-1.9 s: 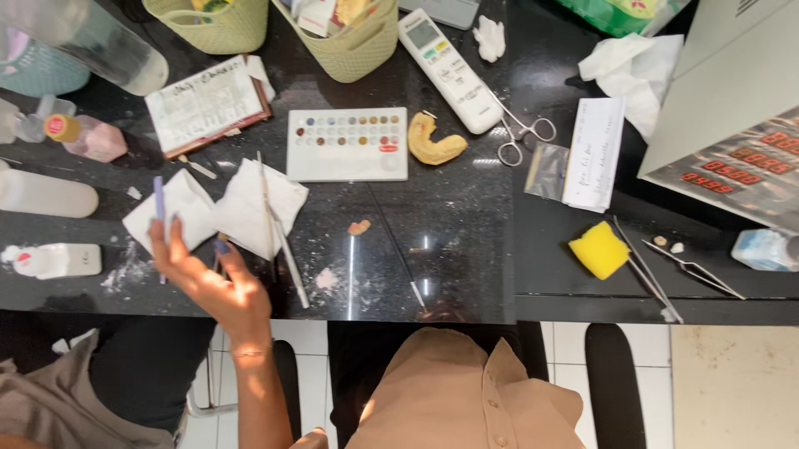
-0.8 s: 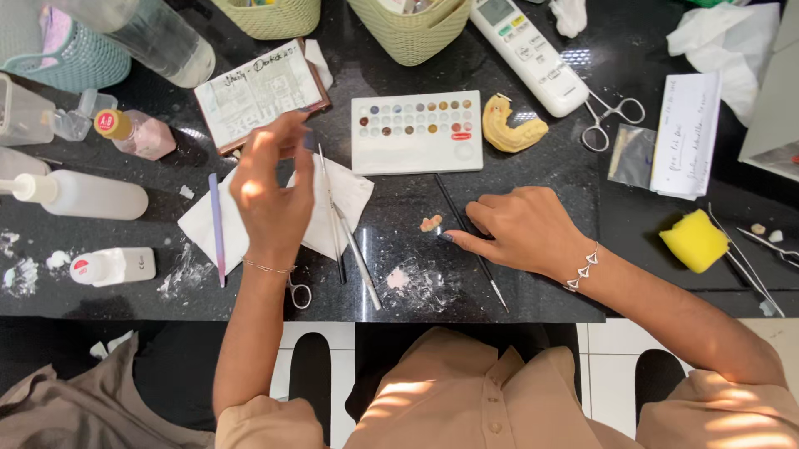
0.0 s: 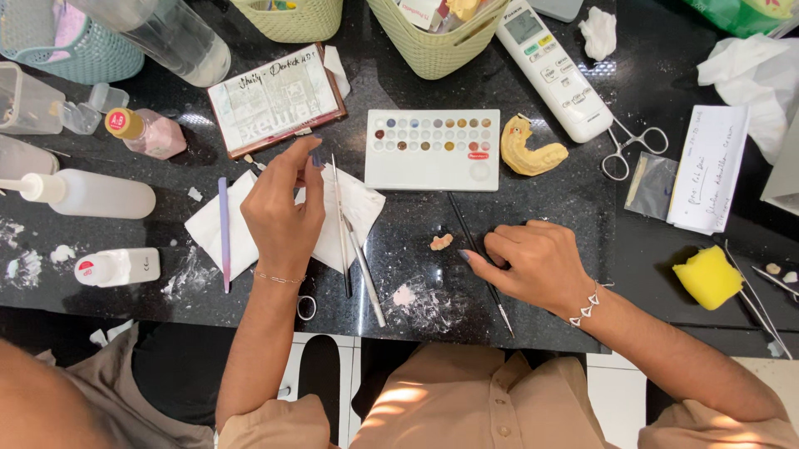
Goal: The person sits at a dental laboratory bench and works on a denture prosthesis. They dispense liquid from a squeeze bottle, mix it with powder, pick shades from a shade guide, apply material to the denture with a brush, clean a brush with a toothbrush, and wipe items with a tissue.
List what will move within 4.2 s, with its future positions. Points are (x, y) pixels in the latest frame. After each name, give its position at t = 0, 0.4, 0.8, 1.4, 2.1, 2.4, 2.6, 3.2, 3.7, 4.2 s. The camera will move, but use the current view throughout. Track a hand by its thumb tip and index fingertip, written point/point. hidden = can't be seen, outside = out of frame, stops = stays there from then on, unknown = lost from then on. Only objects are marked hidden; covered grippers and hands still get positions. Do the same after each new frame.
black-handled brush: (479, 262) (484, 258) (493, 257) (458, 267) (505, 252) (517, 258) (562, 226) (528, 219) (515, 215) (562, 206)
white-handled brush with black end: (341, 224) (341, 224) (333, 221) (367, 235) (401, 247) (451, 260) (481, 283) (499, 258) (488, 219) (540, 215)
left hand: (309, 160)/(310, 140) (329, 168)/(310, 124) (332, 174)/(316, 125) (359, 181)/(356, 145) (396, 156)/(403, 150) (429, 180)/(431, 177) (447, 192)/(442, 205) (457, 221)/(456, 179) (433, 182)/(438, 168) (451, 212)/(457, 191)
right hand: (470, 257)/(506, 264) (478, 254)/(499, 256) (491, 256)/(508, 251) (453, 298)/(457, 280) (503, 263)/(497, 250) (521, 254)/(511, 247) (565, 236)/(576, 193) (573, 223)/(529, 226) (552, 233)/(520, 223) (595, 222)/(572, 212)

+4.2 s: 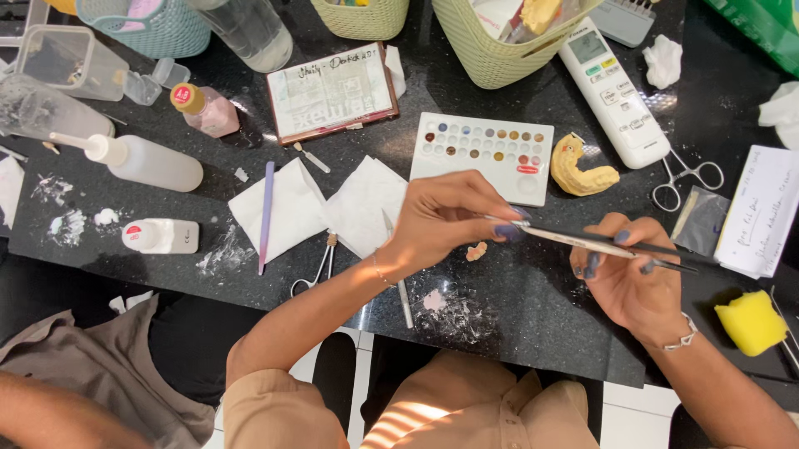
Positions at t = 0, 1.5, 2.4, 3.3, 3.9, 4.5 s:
black-handled brush: (612, 239) (507, 265) (539, 279) stops
white-handled brush with black end: (589, 246) (501, 261) (507, 270) stops
translucent squeeze bottle: (159, 165) (159, 165) (501, 189) (638, 125) (514, 220) (522, 220)
white nozzle cap: (104, 150) (104, 150) (422, 249) (564, 142) (498, 277) (495, 263)
left hand: (500, 231)/(509, 211) (119, 146)/(130, 154) (477, 246)/(427, 219) (494, 198)/(491, 168) (512, 290)/(522, 264) (526, 280)/(514, 246)
right hand: (645, 260)/(622, 246) (537, 285)/(509, 274) (583, 222)/(502, 191) (663, 105)/(621, 113) (534, 211)/(505, 229) (552, 204)/(500, 213)

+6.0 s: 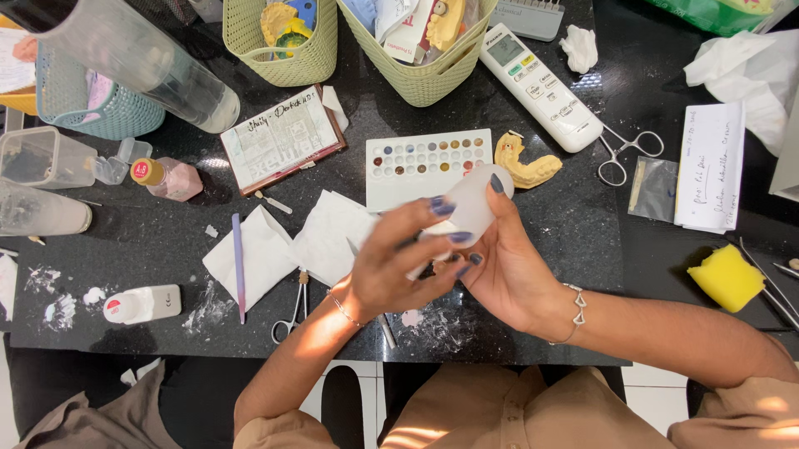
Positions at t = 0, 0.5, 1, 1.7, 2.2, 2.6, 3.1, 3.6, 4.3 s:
translucent squeeze bottle: (472, 206) (471, 214) (486, 198) (474, 212) (454, 233) (459, 242) (438, 256) (472, 211) (556, 88)
white nozzle cap: (428, 252) (417, 252) (376, 244) (442, 263) (465, 299) (471, 305) (486, 354) (484, 288) (491, 131)
left hand: (464, 261)/(447, 239) (460, 286)/(393, 235) (416, 270)/(341, 233) (462, 293)/(381, 245) (462, 310)/(469, 301) (470, 309)/(474, 282) (484, 326)/(499, 317) (494, 316)/(497, 294) (495, 336)/(521, 347)
right hand: (497, 186)/(448, 191) (488, 203)/(448, 200) (511, 179)/(461, 177) (499, 201)/(452, 209) (471, 224)/(433, 248) (482, 225)/(445, 238) (457, 254)/(428, 277) (478, 202)/(461, 185) (534, 79)/(596, 42)

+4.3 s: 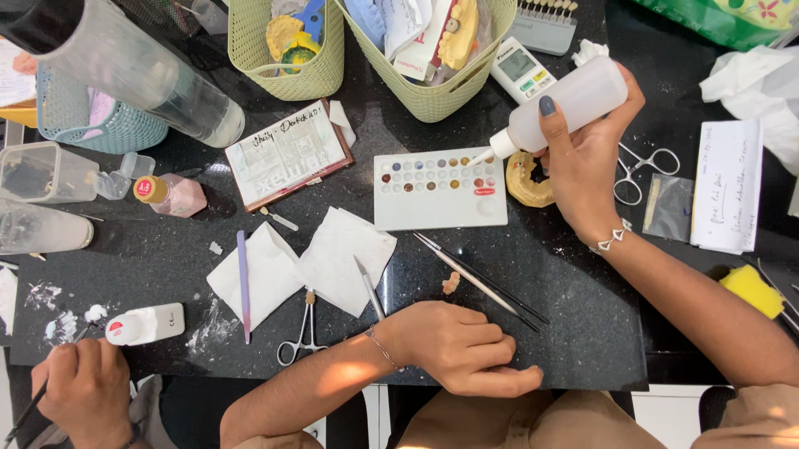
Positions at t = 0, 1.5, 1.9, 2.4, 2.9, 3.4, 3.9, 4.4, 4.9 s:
translucent squeeze bottle: (568, 104) (570, 95) (563, 101) (562, 100) (562, 100) (552, 106) (544, 108) (556, 101) (464, 227)
white nozzle cap: (501, 146) (503, 140) (499, 145) (499, 144) (499, 136) (490, 147) (483, 151) (499, 135) (413, 240)
left hand: (506, 358)/(534, 370) (508, 370)/(503, 350) (512, 370)/(495, 351) (514, 372)/(494, 352) (517, 371)/(495, 353) (517, 370)/(494, 351) (519, 371)/(496, 352) (499, 360)/(490, 335) (435, 252)/(417, 246)
right hand: (545, 95)/(609, 58) (555, 79)/(595, 65) (540, 88)/(595, 62) (546, 87)/(583, 69) (553, 85)/(582, 70) (531, 95)/(581, 67) (518, 112)/(579, 69) (562, 86)/(567, 80) (486, 216)/(457, 214)

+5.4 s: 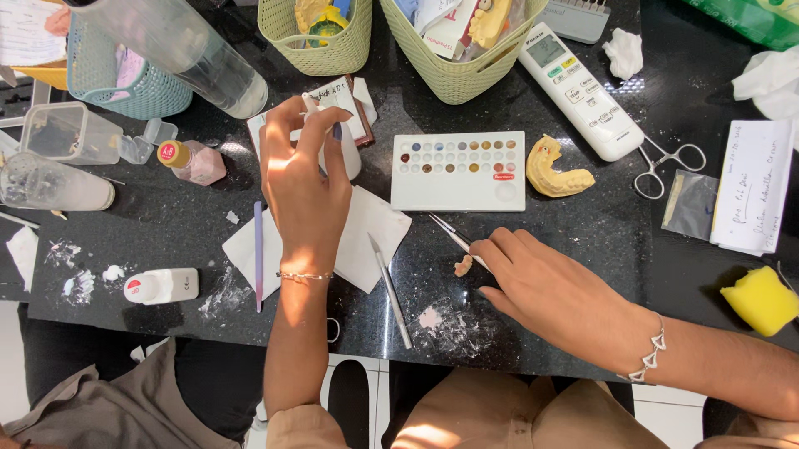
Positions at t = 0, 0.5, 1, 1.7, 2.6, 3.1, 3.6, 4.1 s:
black-handled brush: (457, 233) (466, 244) (475, 239) (490, 218) (501, 239) (491, 238) (490, 234) (525, 206)
white-handled brush with black end: (469, 249) (472, 253) (488, 251) (504, 219) (494, 227) (488, 225) (489, 221) (519, 197)
white nozzle cap: (311, 112) (307, 118) (308, 124) (310, 133) stops
left hand: (333, 139)/(340, 115) (336, 143)/(336, 124) (345, 144)/(350, 121) (468, 215)/(471, 174) (466, 209)/(469, 182) (459, 202)/(437, 143) (458, 201)/(440, 141) (449, 193)/(445, 166)
right hand: (488, 300)/(465, 259) (537, 289)/(492, 252) (548, 283)/(504, 239) (554, 273)/(544, 251) (542, 280)/(524, 263) (519, 270)/(522, 252) (523, 265)/(518, 253) (579, 230)/(560, 204)

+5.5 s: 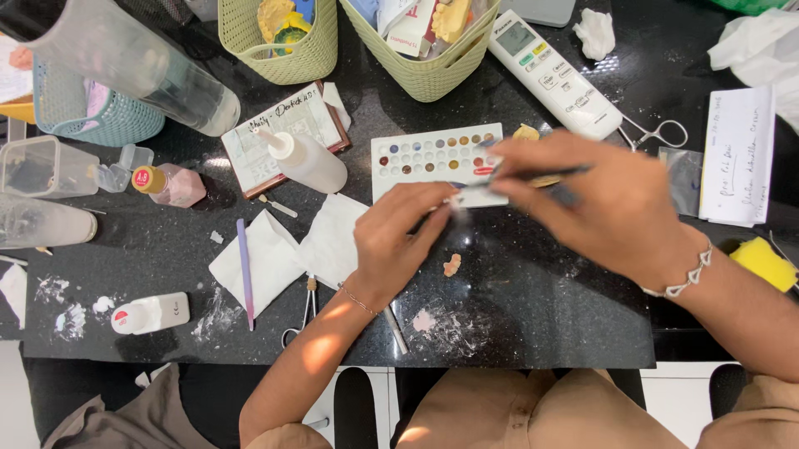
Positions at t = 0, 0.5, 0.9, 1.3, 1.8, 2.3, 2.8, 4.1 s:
black-handled brush: (531, 176) (535, 135) (521, 141) (518, 140) stops
white-handled brush with black end: (431, 207) (390, 174) (401, 176) (406, 178) (408, 181) stops
left hand: (449, 202)/(448, 189) (416, 172)/(417, 161) (421, 175)/(423, 164) (424, 177)/(428, 163) (426, 180)/(429, 165) stops
right hand: (495, 189)/(493, 149) (525, 140)/(528, 130) (507, 143)/(515, 139) (507, 143)/(513, 139) (505, 144)/(511, 140) (506, 142)/(515, 138) (503, 147)/(511, 140) (505, 148)/(505, 118)

